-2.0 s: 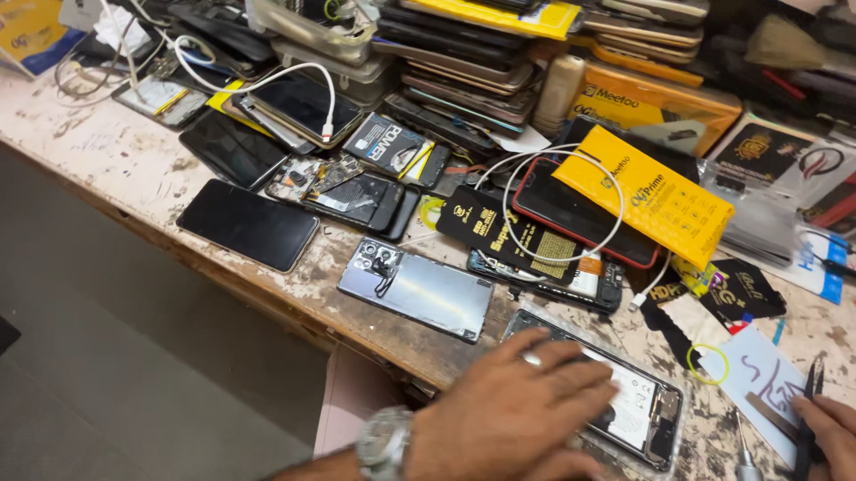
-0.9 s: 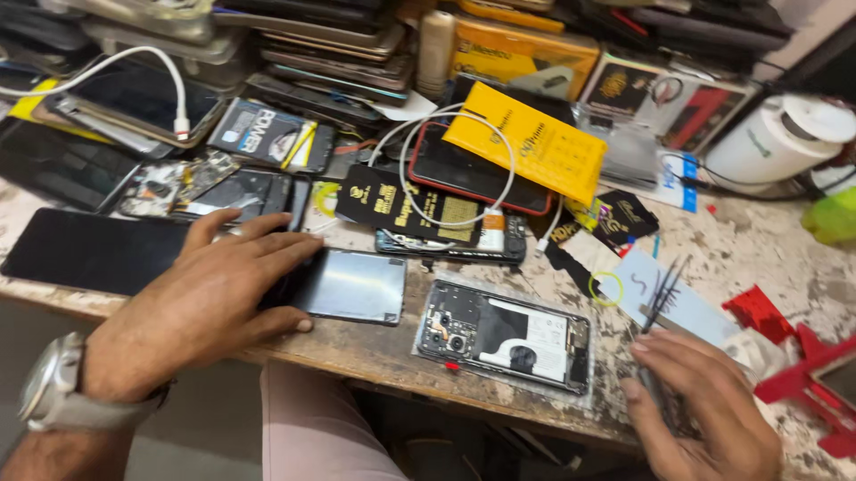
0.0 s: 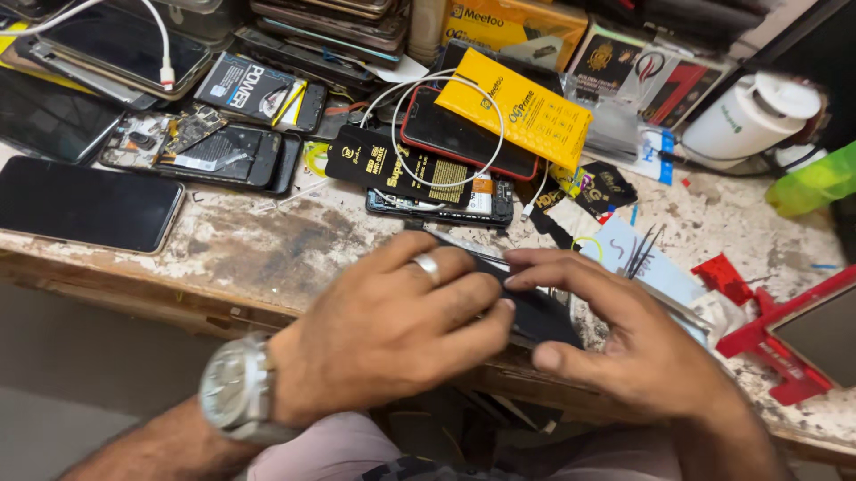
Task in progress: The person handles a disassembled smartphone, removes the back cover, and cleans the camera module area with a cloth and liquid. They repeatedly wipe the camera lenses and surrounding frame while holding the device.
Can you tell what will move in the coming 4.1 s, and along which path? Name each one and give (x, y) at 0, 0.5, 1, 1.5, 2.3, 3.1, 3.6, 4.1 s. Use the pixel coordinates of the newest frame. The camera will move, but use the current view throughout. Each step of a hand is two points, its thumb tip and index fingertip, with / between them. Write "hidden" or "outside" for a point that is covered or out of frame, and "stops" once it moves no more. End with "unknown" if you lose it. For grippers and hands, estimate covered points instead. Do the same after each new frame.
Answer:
dark phone back cover: (515, 301) (483, 287) (480, 305) (492, 287) (490, 296) (525, 316) (465, 274) (314, 238)
black tweezers: (641, 254) (641, 254) (641, 254) (641, 254) (641, 254) (641, 254) (638, 268) (636, 282)
left hand: (465, 339)/(485, 313) (366, 411)/(283, 312) outside outside outside/(266, 472) (465, 333)/(487, 281) (376, 254)/(386, 238) (247, 197)/(250, 193)
right hand: (542, 357)/(526, 291) (507, 338)/(504, 286) (503, 355)/(497, 298) (519, 331)/(513, 271) (512, 346)/(522, 272) (519, 342)/(536, 270) (622, 288)/(625, 243) (661, 287)/(653, 274)

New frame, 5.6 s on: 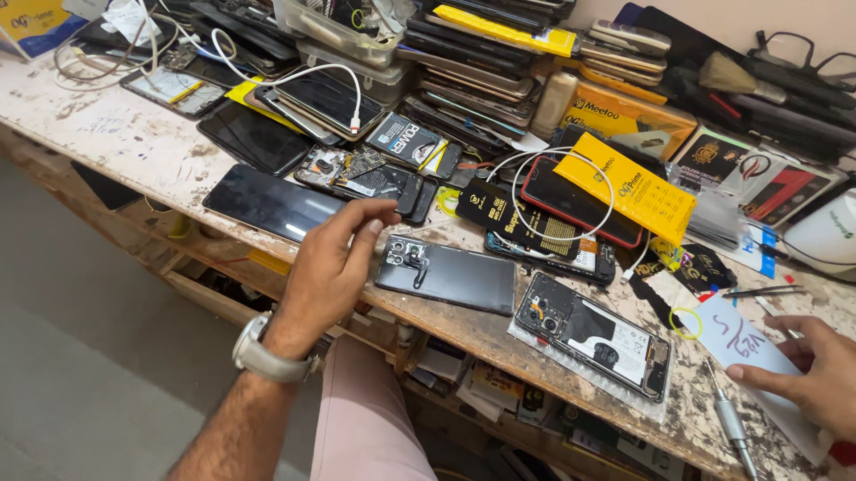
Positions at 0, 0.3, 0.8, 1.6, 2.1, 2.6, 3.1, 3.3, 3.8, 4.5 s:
white paper sleeve: (756, 367) (752, 367) (755, 375) (744, 301) (684, 307) (698, 318) (658, 401) (594, 345) (650, 173) (616, 186)
light blue back cover with black inside: hidden hidden hidden hidden hidden (734, 267) (797, 356) outside (851, 343) (545, 360)
left hand: (378, 223)/(393, 204) (386, 264)/(395, 243) (385, 318)/(390, 297) (581, 368)/(637, 402) (677, 310)/(650, 259) (737, 371)/(720, 278) (668, 422)/(687, 354) (633, 347)/(636, 283) (790, 306)/(780, 183) (501, 341)/(608, 362)
right hand: (733, 372)/(777, 327) (733, 373)/(772, 329) (768, 367)/(773, 350) (790, 332)/(818, 321) (743, 360)/(789, 343) (707, 398)/(765, 358) outside outside outside (813, 422)/(790, 396)

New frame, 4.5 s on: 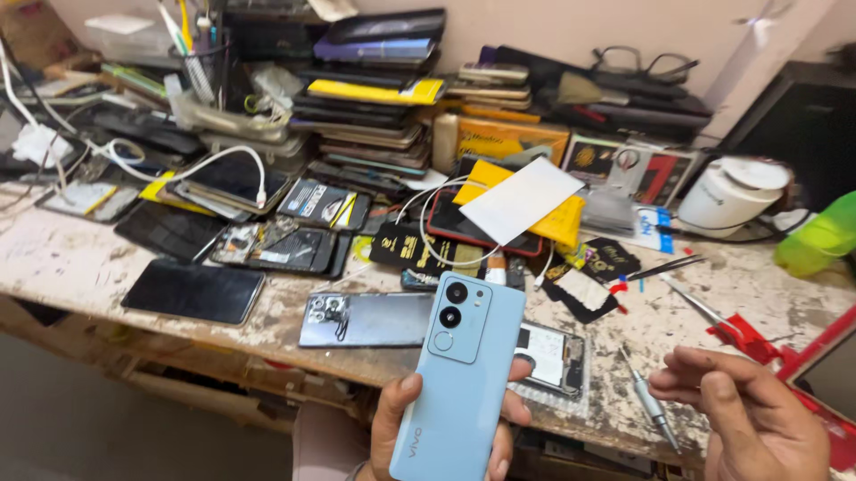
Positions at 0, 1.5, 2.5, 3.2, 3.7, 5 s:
opened phone with exposed battery: (548, 358) (500, 334) (529, 231) (513, 201) stops
light blue back cover with black inside: (457, 381) (390, 393) (370, 394) (402, 373) (472, 345) (504, 338)
left hand: (409, 374)/(519, 367) (354, 406)/(434, 381) (356, 341)/(416, 371) (393, 406)/(431, 346) (484, 365)/(466, 297) (407, 418)/(391, 383)
right hand: (712, 374)/(693, 355) (512, 382)/(519, 310) (542, 278)/(547, 213) (523, 274)/(531, 246) (517, 397)/(510, 351) (441, 333)/(441, 292)

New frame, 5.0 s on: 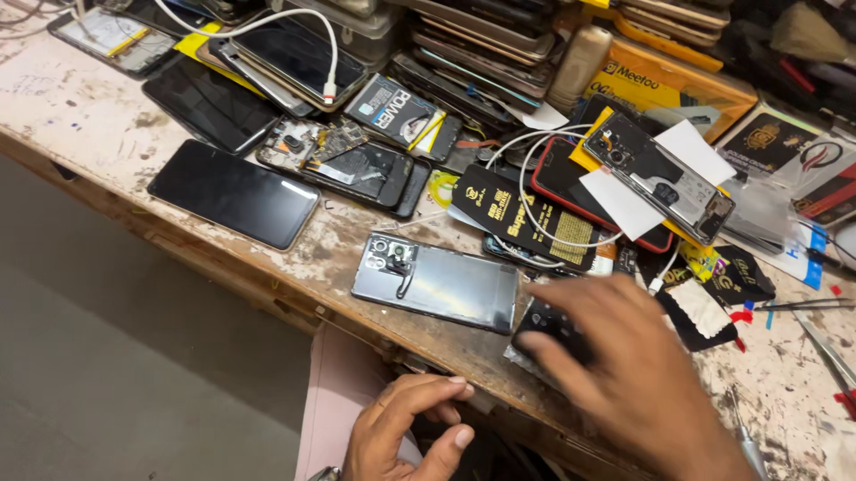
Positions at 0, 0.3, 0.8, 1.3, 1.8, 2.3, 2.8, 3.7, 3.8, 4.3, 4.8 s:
dark phone back cover: (435, 283) (428, 279) (429, 271) (456, 369) (498, 444) (502, 453) (504, 460) (507, 469) (509, 468) (505, 478) (504, 476)
left hand: (466, 430)/(456, 384) (444, 433)/(432, 385) (412, 399)/(411, 362) (425, 342)/(463, 299) (437, 365)/(553, 396) (451, 363)/(555, 443) (452, 363)/(562, 444) (458, 371)/(570, 461) (458, 371)/(573, 457) (452, 372)/(564, 455) (447, 370)/(570, 454)
right hand: (535, 345)/(545, 291) (454, 330)/(449, 236) (447, 325)/(464, 217) (474, 441)/(538, 343) (571, 441)/(570, 412) (566, 444)/(558, 418) (567, 457)/(563, 424) (572, 468)/(569, 441) stops

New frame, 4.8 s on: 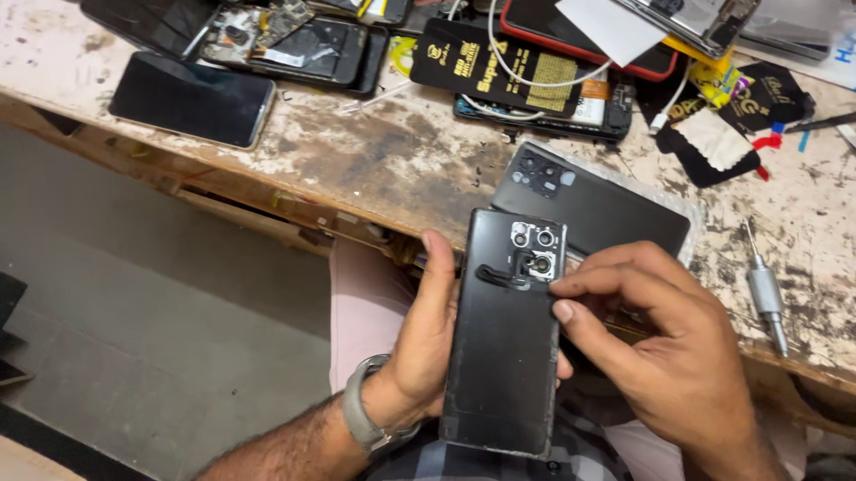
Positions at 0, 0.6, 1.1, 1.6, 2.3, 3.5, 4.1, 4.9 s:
dark phone back cover: (503, 333) (515, 325) (510, 325) (517, 329) (521, 332) (516, 340) (509, 333) (512, 345)
left hand: (422, 235)/(563, 300) (427, 248)/(565, 300) (429, 246)/(559, 300) (439, 251)/(559, 309) (459, 267)/(560, 310) (471, 283)/(556, 296) (458, 273)/(558, 281) (470, 292)/(547, 296)
right hand: (566, 310)/(565, 289) (574, 307)/(573, 286) (564, 308)/(559, 279) (568, 310)/(570, 291) (567, 316)/(575, 307) (564, 338)/(588, 339) (543, 329)/(558, 301) (549, 339)/(557, 335)

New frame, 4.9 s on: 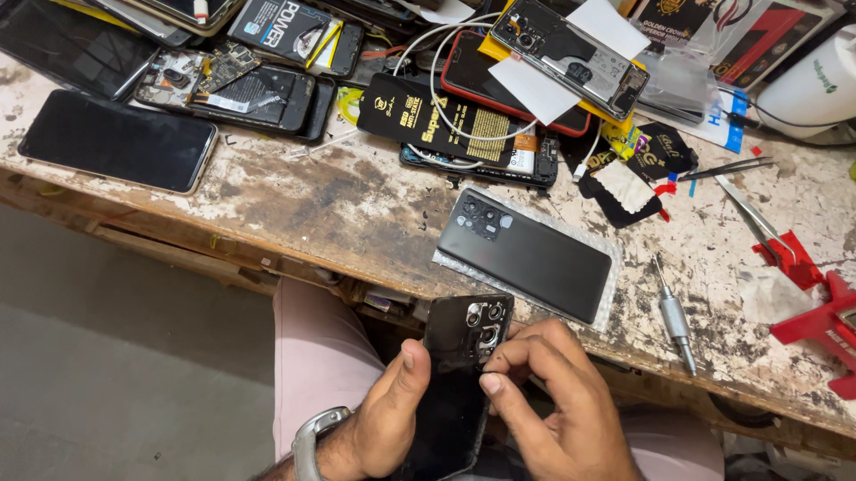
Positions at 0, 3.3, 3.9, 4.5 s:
dark phone back cover: (455, 390) (405, 352) (448, 369) (476, 371)
clear spray bottle with white nozzle: hidden hidden (593, 465) (559, 454)
left hand: (412, 342)/(485, 337) (413, 358)/(424, 343) (456, 388)/(475, 372) (476, 399)/(498, 382)

